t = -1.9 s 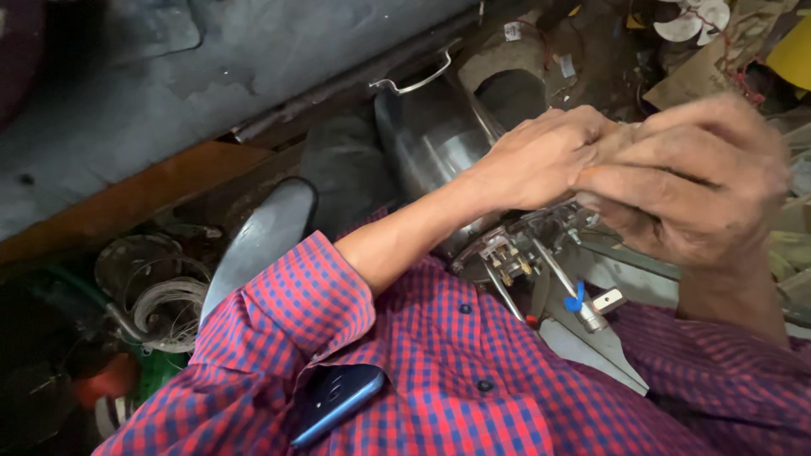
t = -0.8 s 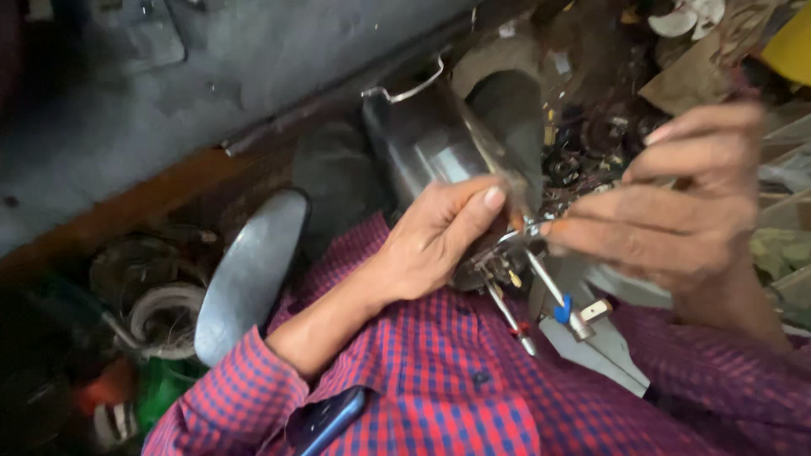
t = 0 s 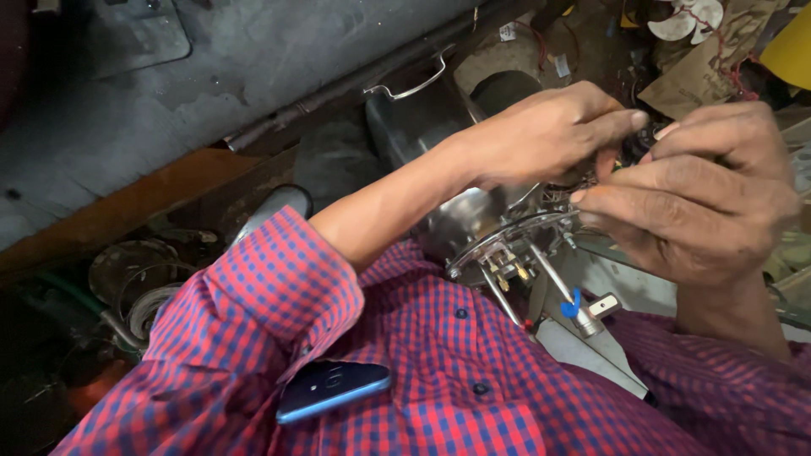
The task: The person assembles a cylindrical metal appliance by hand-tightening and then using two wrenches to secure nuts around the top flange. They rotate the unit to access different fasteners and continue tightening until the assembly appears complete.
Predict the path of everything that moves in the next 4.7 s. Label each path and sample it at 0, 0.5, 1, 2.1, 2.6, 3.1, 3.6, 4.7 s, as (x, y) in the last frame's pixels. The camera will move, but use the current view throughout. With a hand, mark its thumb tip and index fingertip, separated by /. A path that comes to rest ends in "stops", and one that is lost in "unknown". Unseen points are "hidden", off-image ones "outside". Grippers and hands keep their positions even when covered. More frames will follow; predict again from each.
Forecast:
steel cylindrical tank with flange and pipes: (454, 184) (454, 184) (454, 184) (454, 184) (454, 184) (454, 184) (454, 184) (440, 224)
steel combination wrench: hidden hidden hidden (631, 165) (629, 178) (613, 189) (619, 182) (572, 169)
left hand: (640, 116)/(620, 147) (634, 146)/(627, 159) (628, 161)/(612, 168) (618, 163)/(628, 161) (623, 158)/(612, 183) (604, 149)/(587, 198) (584, 176)/(581, 207) (504, 131)/(526, 154)
right hand: (565, 209)/(584, 191) (559, 228)/(582, 195) (564, 235)/(582, 205) (569, 233)/(583, 208) (586, 248)/(576, 230) (574, 275)/(562, 245) (581, 250)/(592, 220) (600, 137)/(618, 104)

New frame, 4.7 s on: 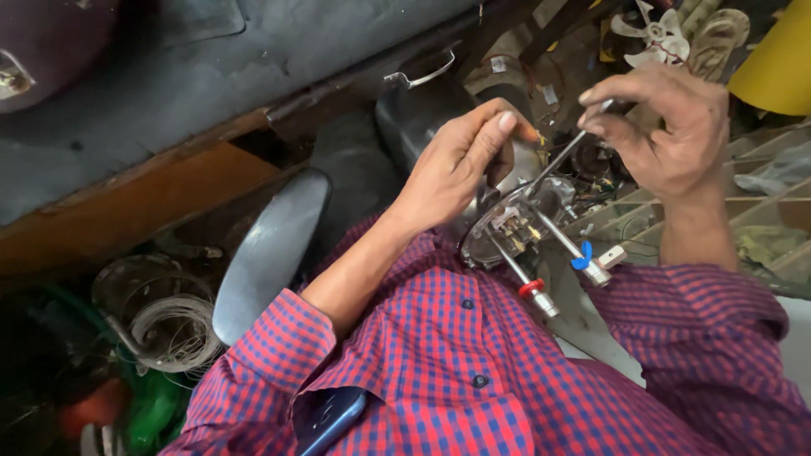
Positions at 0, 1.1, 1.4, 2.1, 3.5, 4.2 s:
steel cylindrical tank with flange and pipes: (466, 171) (480, 166) (489, 188) (474, 189) (472, 192) (466, 193)
steel combination wrench: (566, 149) (611, 300) (622, 300) (637, 303) (590, 253) (559, 266)
left hand: (509, 116)/(527, 141) (499, 186)/(494, 181) (492, 168)/(503, 173) (503, 201)/(507, 197) (516, 225)/(522, 205) (528, 261)/(545, 232)
right hand: (587, 119)/(599, 93) (575, 336)/(582, 267) (578, 331)/(585, 264) (619, 271)/(594, 249) (592, 254)/(619, 239) (556, 269)/(564, 261)

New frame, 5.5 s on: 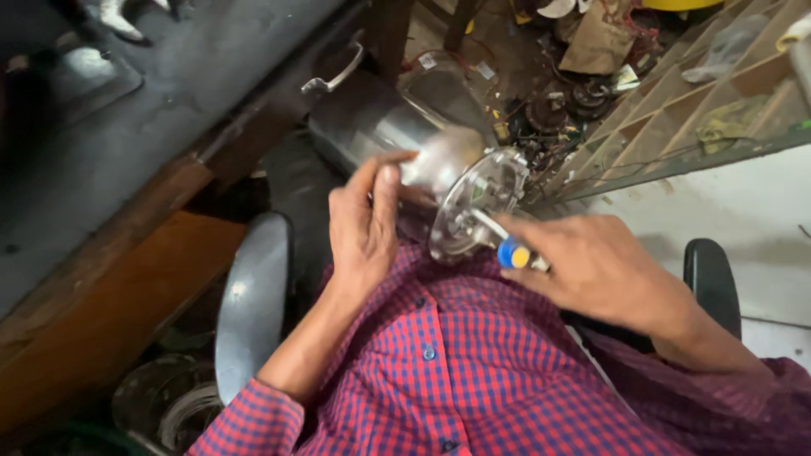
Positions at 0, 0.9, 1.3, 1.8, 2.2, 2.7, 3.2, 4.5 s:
steel cylindrical tank with flange and pipes: (416, 149) (391, 153) (385, 155) (389, 156) (384, 160) (382, 158) (395, 173) (385, 168)
steel combination wrench: (411, 170) hidden hidden (425, 174) (399, 184) (411, 173) (431, 147) (442, 182)
steel combination wrench: hidden hidden hidden (511, 271) (532, 220) (505, 275) (538, 257) (551, 178)
left hand: (393, 164)/(415, 157) (452, 95)/(501, 127) (403, 158)/(453, 188) (442, 186)/(453, 166) (431, 186)/(444, 169) (436, 180)/(451, 168) (447, 149)/(466, 150) (459, 180)/(474, 183)
right hand: (503, 275)/(489, 205) (488, 299)/(473, 237) (487, 302)/(477, 240) (485, 308)/(479, 235) (526, 234)/(522, 207) (477, 328)/(472, 260) (516, 307)/(499, 262) (515, 202)/(505, 199)

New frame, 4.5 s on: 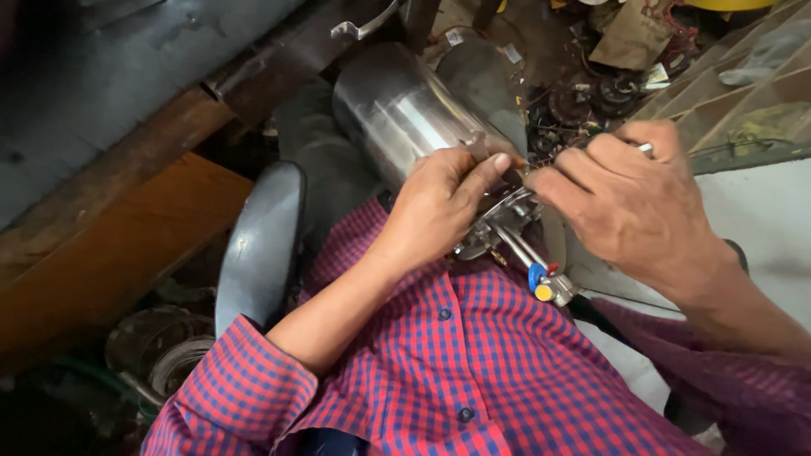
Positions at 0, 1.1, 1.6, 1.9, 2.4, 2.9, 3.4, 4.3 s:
steel combination wrench: (482, 158) (498, 122) (497, 128) (455, 157) (453, 146) (455, 140) (456, 138) (478, 147)
steel combination wrench: (596, 165) (601, 175) (580, 193) (584, 194) (589, 197) (561, 177) (586, 141) (609, 151)
left hand: (501, 157)/(513, 163) (508, 137)/(505, 136) (518, 136)/(499, 154) (480, 160)/(466, 185) (474, 154)/(469, 165) (481, 149)/(460, 170) (480, 149)/(462, 174) (499, 165)/(492, 175)
right hand: (554, 186)/(544, 182) (587, 199)/(555, 188) (580, 206)/(587, 184) (583, 206)/(596, 188) (586, 209)/(601, 187) (562, 180)/(555, 173) (557, 194)/(555, 181) (577, 191)/(578, 190)

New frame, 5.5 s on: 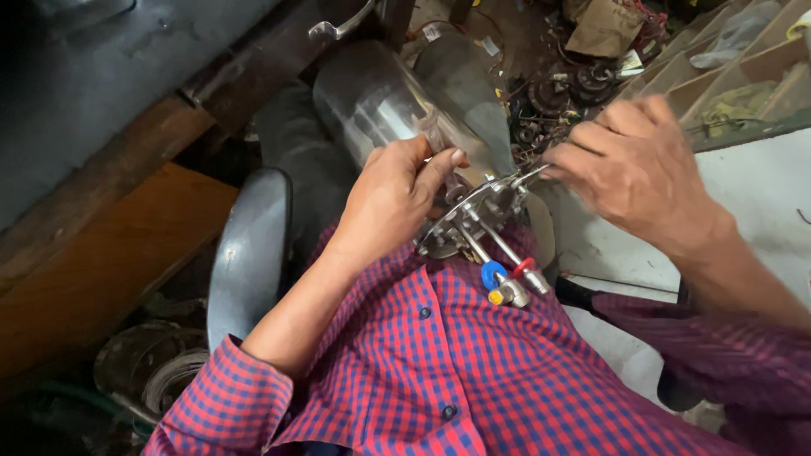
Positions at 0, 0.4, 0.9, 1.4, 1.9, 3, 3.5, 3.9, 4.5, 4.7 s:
steel cylindrical tank with flange and pipes: (405, 130) (399, 130) (400, 131) (401, 137) (403, 130) (432, 92) (412, 50) (414, 47) (413, 45) (414, 36)
steel combination wrench: (437, 142) (442, 148) (438, 152) (454, 164) (449, 137) outside outside outside outside outside
steel combination wrench: (547, 167) (546, 174) (541, 182) (544, 196) (535, 261) outside outside (563, 53) (546, 33) (545, 41)
left hand: (456, 152)/(448, 172) (463, 161)/(449, 176) (459, 157)/(451, 167) (472, 176)/(465, 177) (468, 149)/(461, 156) outside/(306, 1) outside outside outside outside
right hand: (542, 177)/(554, 160) (546, 186)/(550, 161) (548, 191)/(552, 175) (538, 203)/(549, 187) (522, 273)/(511, 247) outside outside (562, 63)/(552, 45) (560, 42)/(540, 27) (563, 59)/(538, 33)

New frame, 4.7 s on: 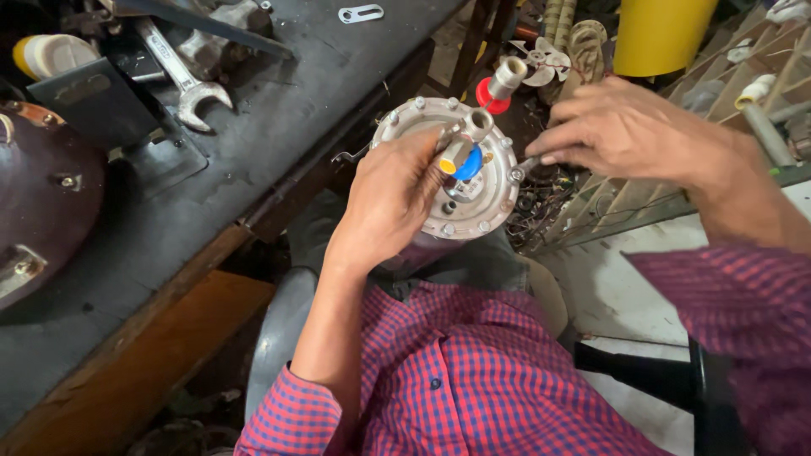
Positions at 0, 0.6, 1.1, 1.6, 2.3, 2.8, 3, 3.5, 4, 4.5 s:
steel cylindrical tank with flange and pipes: (437, 190) (440, 202) (439, 202) (434, 202) (405, 206) (381, 217) (370, 208) (356, 222) (358, 215) (347, 214)
steel combination wrench: (441, 142) (458, 163) (460, 165) (439, 164) (338, 170) (251, 129) (219, 166) (221, 124) (138, 184) (342, 260)
steel combination wrench: (537, 160) (553, 192) (537, 147) (535, 177) (503, 113) (503, 147) (479, 135) (390, 51) (411, 28) (376, 46)
left hand: (452, 165)/(460, 140) (465, 183)/(485, 135) (459, 191)/(478, 146) (445, 193)/(458, 148) (368, 192)/(372, 179) (293, 146)/(302, 115) (236, 161)/(268, 135) (224, 118)/(262, 94) (139, 175)/(180, 127) (297, 263)/(348, 229)
right hand: (555, 173)/(531, 153) (546, 205)/(543, 186) (534, 160)/(532, 141) (532, 185)/(519, 149) (473, 137)/(452, 119) (460, 166)/(454, 157) (440, 154)/(431, 147) (355, 84)/(319, 44) (348, 63)/(351, 54) (315, 83)/(330, 61)

